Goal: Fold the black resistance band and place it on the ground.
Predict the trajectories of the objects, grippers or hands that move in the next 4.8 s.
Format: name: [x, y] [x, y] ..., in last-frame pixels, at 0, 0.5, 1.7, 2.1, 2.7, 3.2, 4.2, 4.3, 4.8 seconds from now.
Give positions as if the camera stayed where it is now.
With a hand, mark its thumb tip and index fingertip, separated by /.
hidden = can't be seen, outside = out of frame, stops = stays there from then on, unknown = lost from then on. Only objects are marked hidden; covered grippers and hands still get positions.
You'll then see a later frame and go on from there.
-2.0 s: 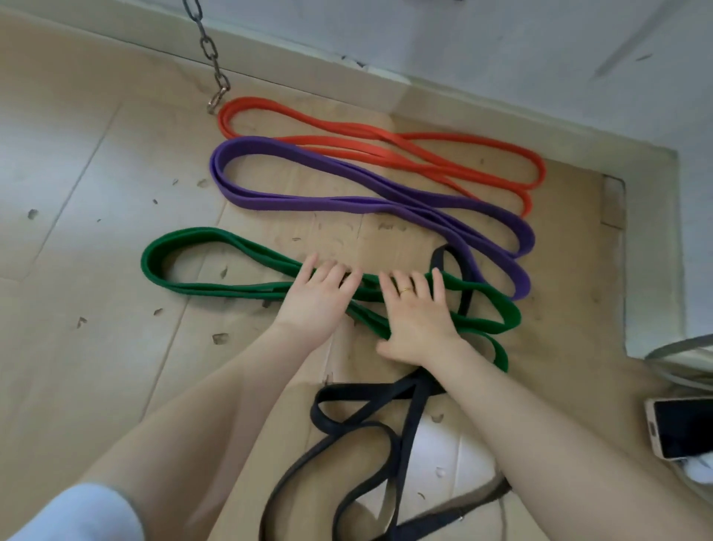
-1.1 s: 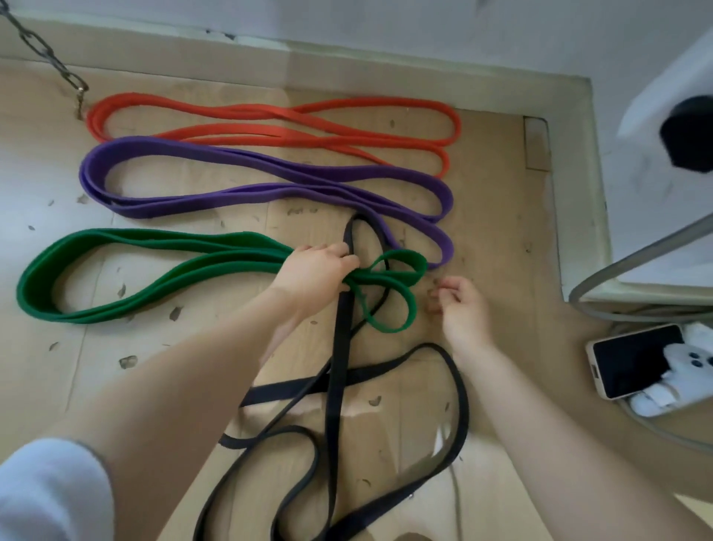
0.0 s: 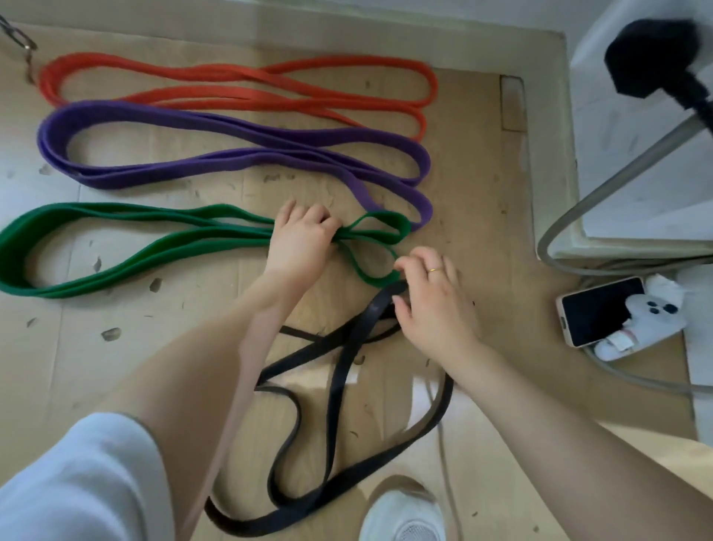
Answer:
green resistance band: [206, 232] [197, 275] stops
left hand: [327, 235]/[335, 214] [265, 335]/[279, 311] unknown
right hand: [393, 296]/[398, 266] [375, 355]/[356, 344] unknown

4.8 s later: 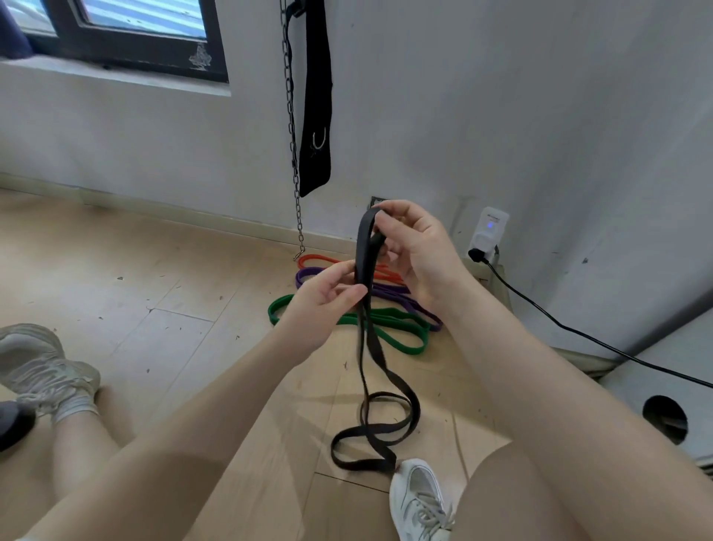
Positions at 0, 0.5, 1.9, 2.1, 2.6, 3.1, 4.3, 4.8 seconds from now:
black resistance band: [371, 340] [355, 308] [340, 365] [339, 368] [359, 351] [357, 298] [335, 324] [340, 310]
left hand: [361, 289]/[369, 264] [350, 224]/[363, 217] [350, 305]/[356, 300] [350, 291]/[352, 299] [347, 273]/[332, 263] [356, 311]/[361, 298] [343, 261]/[348, 217] [326, 309]/[321, 288]
right hand: [374, 216]/[373, 210] [337, 305]/[337, 277] [355, 316]/[342, 325] [325, 337]/[342, 306] [349, 323]/[347, 318] [367, 263]/[362, 262] [349, 250]/[340, 222] [387, 216]/[382, 208]

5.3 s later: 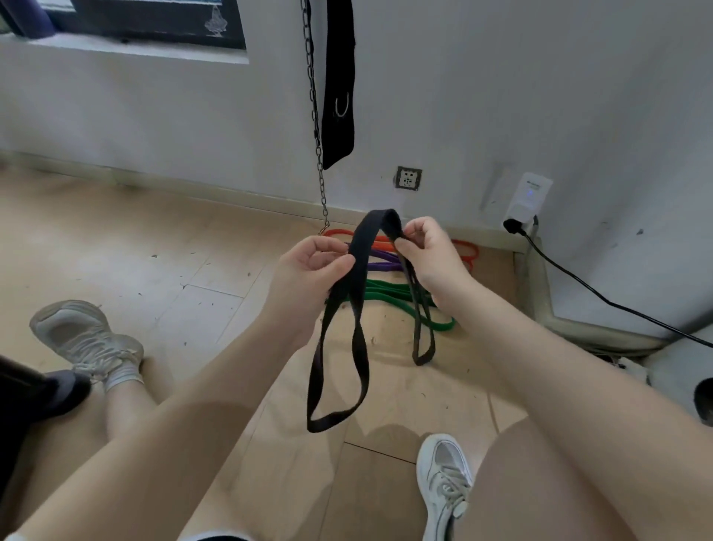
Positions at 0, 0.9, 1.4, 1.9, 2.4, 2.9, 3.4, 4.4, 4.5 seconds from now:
black resistance band: [359, 290] [365, 299] [356, 328] [352, 320] [352, 337] [367, 318] [365, 302] [384, 322] [383, 333]
left hand: [351, 257]/[351, 251] [343, 239]/[342, 213] [289, 284]/[277, 267] [260, 305]/[259, 282] [350, 262]/[337, 245] [344, 280]/[361, 256] [373, 264]/[391, 240] [391, 264]/[408, 247] [390, 267]/[405, 246]
right hand: [397, 234]/[393, 231] [391, 314]/[388, 315] [429, 331]/[435, 343] [477, 319]/[464, 302] [424, 362]/[421, 361] [358, 282]/[349, 258] [394, 321]/[387, 301] [396, 236]/[395, 213] [391, 242]/[393, 221]

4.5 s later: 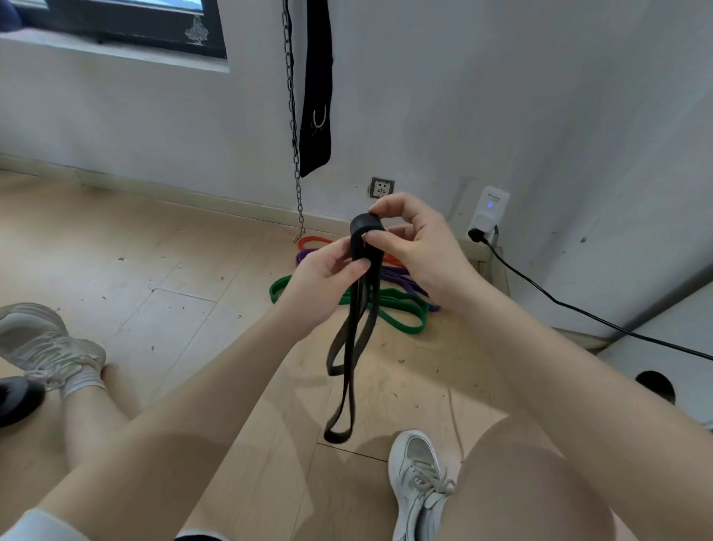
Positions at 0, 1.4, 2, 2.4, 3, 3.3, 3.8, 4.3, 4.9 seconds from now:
black resistance band: [356, 318] [416, 270] [354, 341] [342, 346] [331, 345] [332, 347] [341, 347] [343, 334] [336, 334]
left hand: [364, 258]/[378, 240] [393, 230]/[397, 231] [288, 310]/[276, 302] [274, 315]/[261, 306] [333, 362]/[345, 339] [337, 348]/[342, 337] [287, 334]/[294, 308] [281, 318]/[284, 313] [348, 334]/[358, 326]
right hand: [365, 235]/[367, 214] [415, 266]/[420, 248] [313, 322]/[313, 318] [298, 335]/[300, 319] [398, 361]/[403, 351] [406, 350]/[408, 342] [344, 336]/[342, 318] [350, 326]/[353, 317] [420, 358]/[418, 351]

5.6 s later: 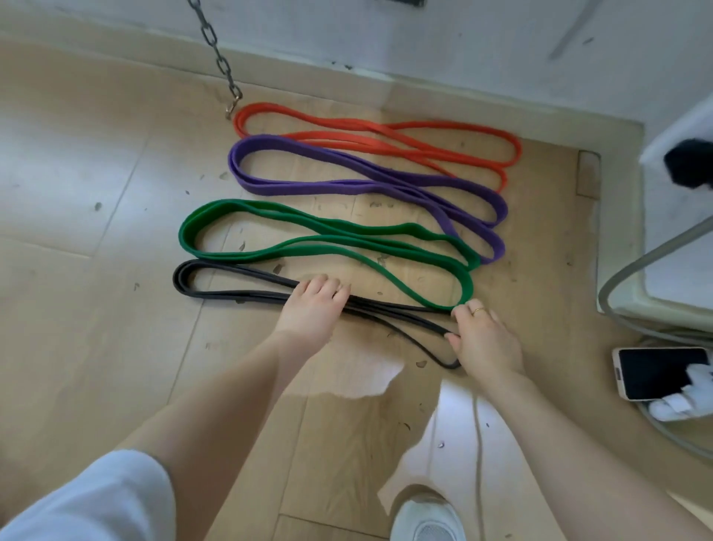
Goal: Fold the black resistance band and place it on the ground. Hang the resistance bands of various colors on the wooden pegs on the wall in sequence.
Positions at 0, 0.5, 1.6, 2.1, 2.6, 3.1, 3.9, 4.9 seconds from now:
black resistance band: [323, 299] [339, 312] stops
red resistance band: [377, 136] [377, 136] [378, 138] outside hidden hidden hidden hidden
left hand: [329, 311]/[345, 278] [243, 392]/[249, 333] [171, 117]/[183, 110] unknown
right hand: [449, 328]/[456, 312] [424, 406]/[417, 376] [238, 104]/[246, 104] unknown

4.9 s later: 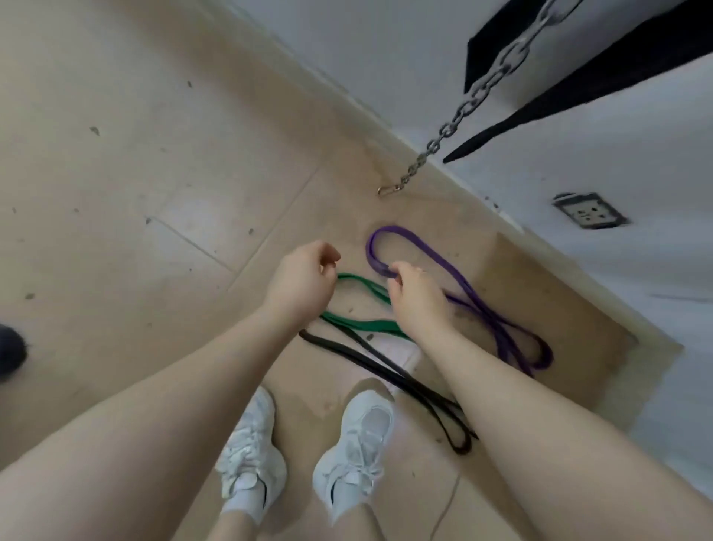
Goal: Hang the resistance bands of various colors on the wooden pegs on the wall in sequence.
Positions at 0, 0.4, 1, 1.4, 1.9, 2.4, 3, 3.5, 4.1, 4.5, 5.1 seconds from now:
green resistance band: [368, 321] [368, 321] [368, 321] [368, 321] [368, 321] [368, 321] [368, 321] [368, 321] [368, 321] [368, 321] [376, 308]
purple resistance band: [462, 296] [456, 287] [591, 331] hidden hidden hidden hidden hidden hidden hidden hidden
left hand: [326, 262]/[336, 255] [316, 270]/[327, 263] [650, 322]/[668, 216] unknown
right hand: [393, 274]/[391, 264] [373, 265]/[382, 258] [690, 375]/outside unknown

